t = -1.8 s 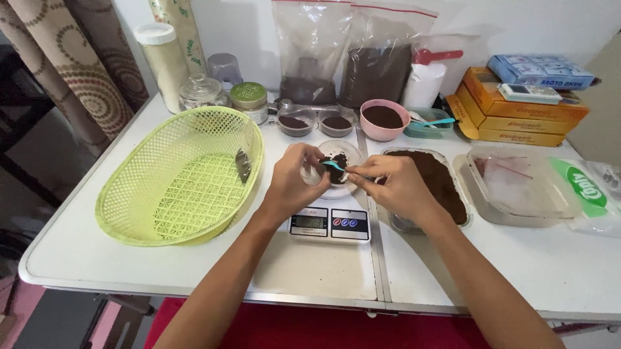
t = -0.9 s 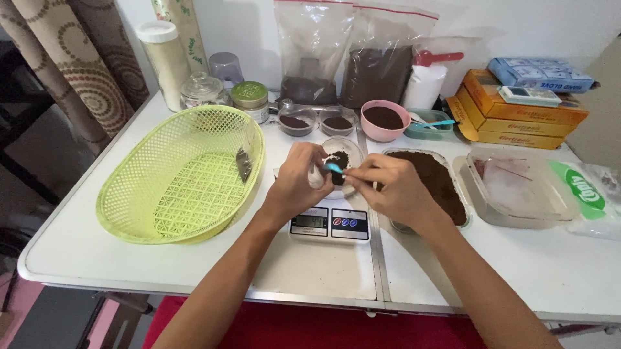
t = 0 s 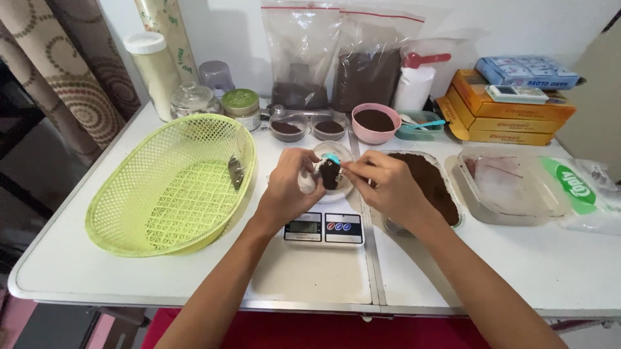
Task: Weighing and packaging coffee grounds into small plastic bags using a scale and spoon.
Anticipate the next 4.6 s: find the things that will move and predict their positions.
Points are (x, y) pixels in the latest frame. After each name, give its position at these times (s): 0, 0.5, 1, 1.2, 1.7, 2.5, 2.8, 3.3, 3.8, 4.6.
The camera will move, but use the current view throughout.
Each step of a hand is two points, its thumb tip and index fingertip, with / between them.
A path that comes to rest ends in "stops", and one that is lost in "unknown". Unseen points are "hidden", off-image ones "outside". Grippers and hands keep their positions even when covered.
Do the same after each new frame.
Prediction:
teal plastic measuring spoon: (342, 164) (351, 153) (362, 168) (357, 163) (362, 165) (356, 172) (357, 171) (361, 164) (359, 156) (350, 152)
left hand: (317, 179)/(313, 174) (317, 178)/(312, 175) (318, 181)/(315, 175) (319, 181)/(315, 175) (316, 179)/(314, 169) (315, 174)/(304, 167) stops
right hand: (347, 170)/(342, 169) (352, 152)/(348, 152) (365, 166)/(362, 169) (357, 166)/(355, 167) (363, 157)/(359, 166) (360, 163)/(359, 178) (364, 162)/(360, 169) (369, 154)/(365, 162) (369, 147)/(363, 153) (357, 140)/(355, 155)

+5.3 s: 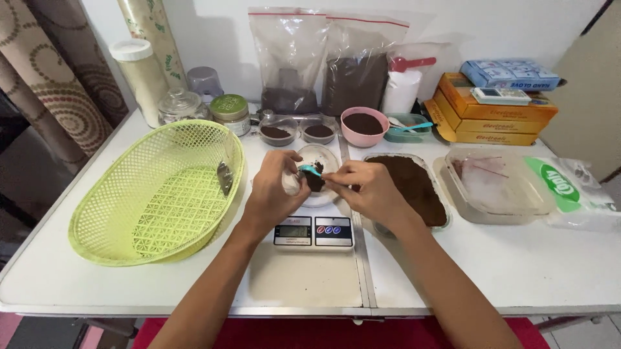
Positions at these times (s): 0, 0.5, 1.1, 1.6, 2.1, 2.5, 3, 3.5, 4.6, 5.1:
teal plastic measuring spoon: (322, 175) (323, 174) (328, 174) (337, 174) (340, 168) (340, 158) (300, 174) (327, 166) (324, 173) (326, 165)
right hand: (325, 182)/(322, 178) (327, 180)/(323, 179) (333, 177)/(329, 178) (343, 167)/(342, 171) (349, 163)/(344, 167) (347, 151)/(343, 158) (304, 177)/(300, 171) (332, 169)/(330, 163) (327, 182)/(325, 181) (329, 172)/(325, 171)

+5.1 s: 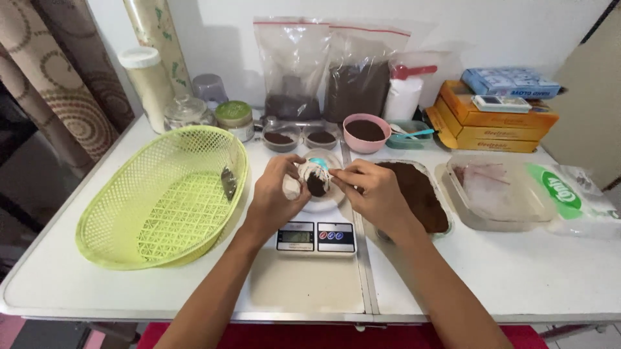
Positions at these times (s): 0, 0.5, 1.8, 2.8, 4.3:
teal plastic measuring spoon: (329, 170) (325, 185) (327, 178) (333, 176) (333, 168)
right hand: (332, 177)/(329, 176) (330, 191)/(325, 188) (335, 188)/(330, 187) (338, 181)/(333, 180) (343, 165)/(340, 164)

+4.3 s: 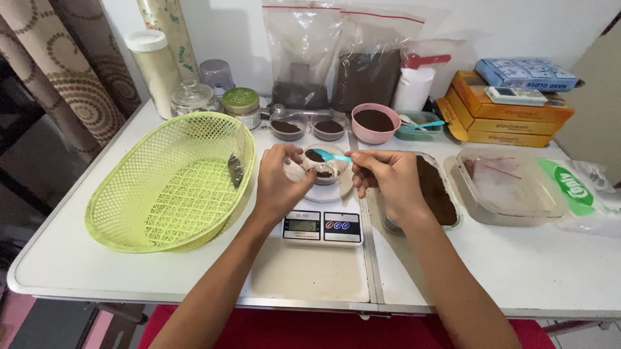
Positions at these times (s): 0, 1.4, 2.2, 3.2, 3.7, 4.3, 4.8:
teal plastic measuring spoon: (342, 158) (342, 160) (334, 165) (332, 162) (331, 170) (342, 163) (332, 181)
left hand: (313, 171)/(299, 162) (309, 168)/(296, 148) (307, 170)/(301, 160) (305, 167)/(302, 156) stops
right hand: (352, 156)/(349, 155) (351, 155)/(347, 156) (339, 170)/(336, 162) (339, 173)/(333, 170) (338, 176)/(333, 174) (344, 170)/(342, 170) (336, 186)/(331, 181)

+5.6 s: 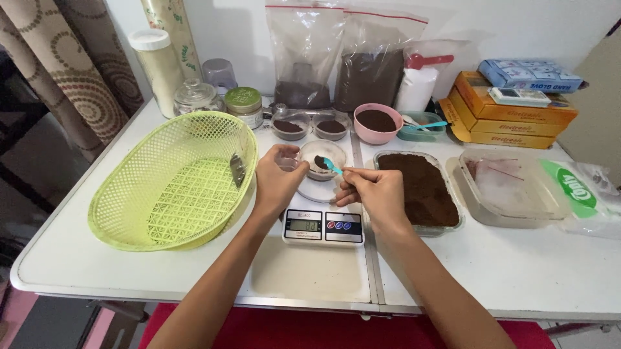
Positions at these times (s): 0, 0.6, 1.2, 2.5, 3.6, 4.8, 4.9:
teal plastic measuring spoon: (340, 172) (338, 162) (319, 165) (336, 162) (329, 170) (339, 170) (340, 165)
left hand: (305, 166)/(299, 151) (306, 165)/(285, 128) (310, 172)/(293, 132) (309, 167)/(300, 133) (304, 160)/(297, 136) stops
right hand: (345, 174)/(342, 169) (346, 164)/(342, 160) (328, 165)/(322, 162) (346, 168)/(337, 166) (331, 172)/(328, 164) (344, 170)/(342, 166) (345, 166)/(344, 161)

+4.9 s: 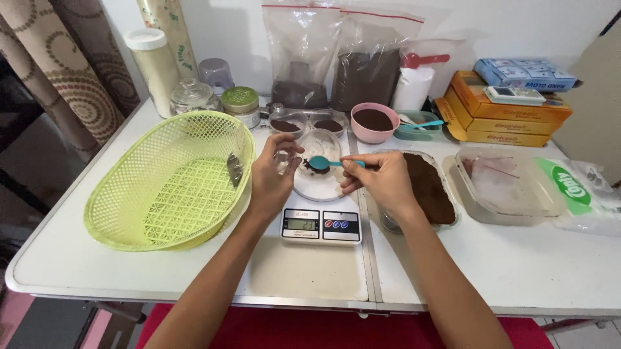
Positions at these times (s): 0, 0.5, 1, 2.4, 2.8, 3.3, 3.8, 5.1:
teal plastic measuring spoon: (337, 164) (325, 171) (326, 168) (328, 173) (335, 165) (345, 152) (330, 157) (339, 155)
left hand: (301, 158)/(295, 137) (303, 158)/(297, 139) (302, 157)/(295, 137) (304, 157)/(292, 137) (305, 160)/(291, 141) (308, 162)/(299, 148) (313, 166)/(299, 138) (298, 164)/(286, 136)
right hand: (342, 165)/(341, 159) (324, 176)/(320, 166) (328, 174)/(324, 165) (335, 174)/(334, 171) (344, 167)/(341, 165) (355, 153)/(352, 151) (343, 157)/(339, 156) (345, 151)/(343, 149)

